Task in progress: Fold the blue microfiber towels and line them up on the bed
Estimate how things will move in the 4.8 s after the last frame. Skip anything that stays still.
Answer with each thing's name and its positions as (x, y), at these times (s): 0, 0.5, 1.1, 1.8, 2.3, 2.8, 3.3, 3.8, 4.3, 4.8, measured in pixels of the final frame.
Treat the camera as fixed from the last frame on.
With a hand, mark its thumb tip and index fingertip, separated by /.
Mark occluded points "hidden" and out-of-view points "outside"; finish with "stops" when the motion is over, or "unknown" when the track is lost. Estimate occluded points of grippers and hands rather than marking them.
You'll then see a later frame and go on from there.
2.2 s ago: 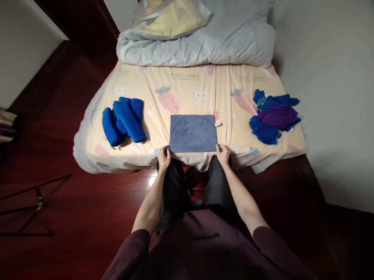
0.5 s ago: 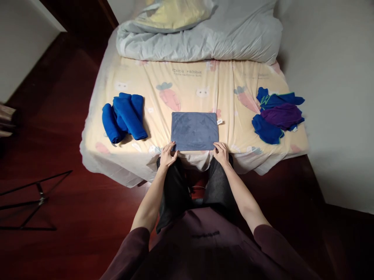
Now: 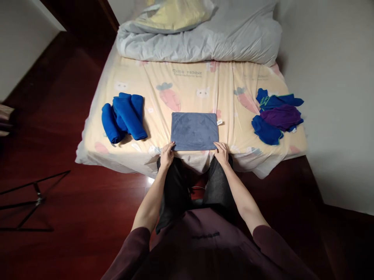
grey-blue towel with lettering: (195, 131) (194, 131) (193, 136) (193, 136) (193, 136) (193, 136) (193, 135) (193, 136) (193, 138) (192, 140)
left hand: (171, 152)/(177, 144) (168, 150)/(171, 144) (168, 145)/(169, 144) (168, 145)/(168, 143) (169, 147)/(170, 143) (173, 150)/(173, 144) (170, 152)/(173, 144) (168, 150)/(171, 144) (168, 148)/(168, 145) (166, 146)/(166, 143)

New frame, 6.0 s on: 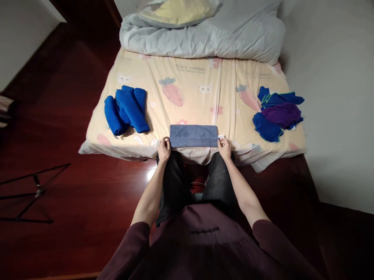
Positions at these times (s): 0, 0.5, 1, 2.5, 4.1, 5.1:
left hand: (168, 140)/(170, 138) (171, 143)/(175, 141) (174, 146)/(176, 137) (170, 135)/(171, 136) (188, 145)/(185, 132) (180, 132)/(177, 133)
right hand: (218, 141)/(219, 142) (219, 142)/(215, 141) (217, 145)/(214, 137) (218, 138)/(217, 141) (204, 139)/(205, 132) (206, 139)/(206, 132)

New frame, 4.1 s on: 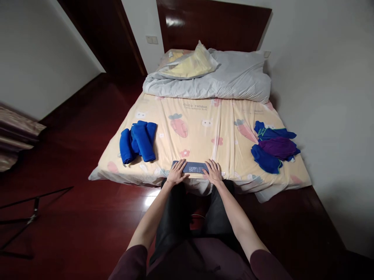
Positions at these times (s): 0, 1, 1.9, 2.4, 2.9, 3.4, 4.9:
grey-blue towel with lettering: (194, 167) (193, 166) (196, 153) (150, 141) (155, 137) (153, 135) (151, 134)
left hand: (189, 174)/(187, 161) (182, 162)/(179, 163) (196, 160)/(189, 145) unknown
right hand: (205, 169)/(205, 162) (206, 169)/(206, 162) (188, 152)/(198, 143) (141, 139)/(155, 130) (139, 134)/(153, 125) (139, 133)/(151, 128) (146, 147)/(159, 133)

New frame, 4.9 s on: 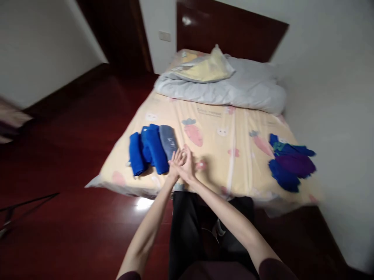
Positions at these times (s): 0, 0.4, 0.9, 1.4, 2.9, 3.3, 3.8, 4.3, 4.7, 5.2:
blue towel with green trim: (284, 177) (284, 177) (284, 177) (290, 178) (251, 221) (270, 229) (273, 231) (257, 229) (257, 252) (226, 246)
left hand: (186, 162)/(188, 154) (177, 153)/(175, 150) (189, 174)/(189, 168) unknown
right hand: (169, 161)/(183, 145) (249, 188)/(252, 180) (294, 195)/(295, 188) (285, 189)/(281, 186) (258, 235)/(250, 228) (263, 256)/(258, 254) (257, 265)/(255, 258) (260, 231)/(253, 231) outside (253, 271)/(250, 271)

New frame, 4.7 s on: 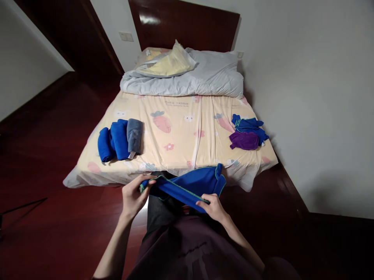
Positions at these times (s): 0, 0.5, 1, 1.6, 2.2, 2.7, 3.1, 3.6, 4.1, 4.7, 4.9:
blue towel with green trim: (192, 187) (174, 190) (171, 188) (168, 177) (179, 178) (186, 155) (189, 108) (185, 135) (186, 139) stops
left hand: (153, 180)/(153, 180) (92, 180)/(88, 182) (92, 188)/(89, 184) (85, 185)/(85, 182) (70, 182)/(78, 180) (131, 118)/(127, 122) (112, 96)/(116, 97) (145, 148)/(148, 149) (144, 159)/(148, 159) (166, 149)/(167, 142) (175, 148)/(175, 142)
right hand: (195, 202)/(203, 208) (204, 210)/(203, 211) (214, 199)/(211, 198) (237, 159)/(236, 159) (259, 162)/(257, 162) (237, 128)/(240, 128) (242, 106)/(241, 104) (224, 145)/(222, 145) (226, 155)/(222, 154) (201, 144)/(198, 139) (180, 144)/(178, 138)

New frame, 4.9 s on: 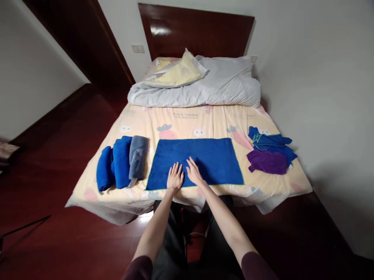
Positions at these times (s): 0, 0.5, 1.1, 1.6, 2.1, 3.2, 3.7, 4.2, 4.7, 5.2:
left hand: (183, 172)/(182, 163) (183, 173)/(182, 163) (183, 173)/(182, 163) (165, 168)/(161, 161) (197, 168)/(196, 159) (165, 146)/(161, 141) (164, 169)/(164, 161) stops
right hand: (188, 167)/(186, 159) (218, 164)/(215, 159) (229, 165)/(227, 160) (230, 165)/(228, 160) (230, 166)/(228, 159) (230, 165)/(227, 159) (230, 165)/(227, 159) (230, 166)/(228, 159) (193, 162)/(192, 153) (206, 153)/(206, 146)

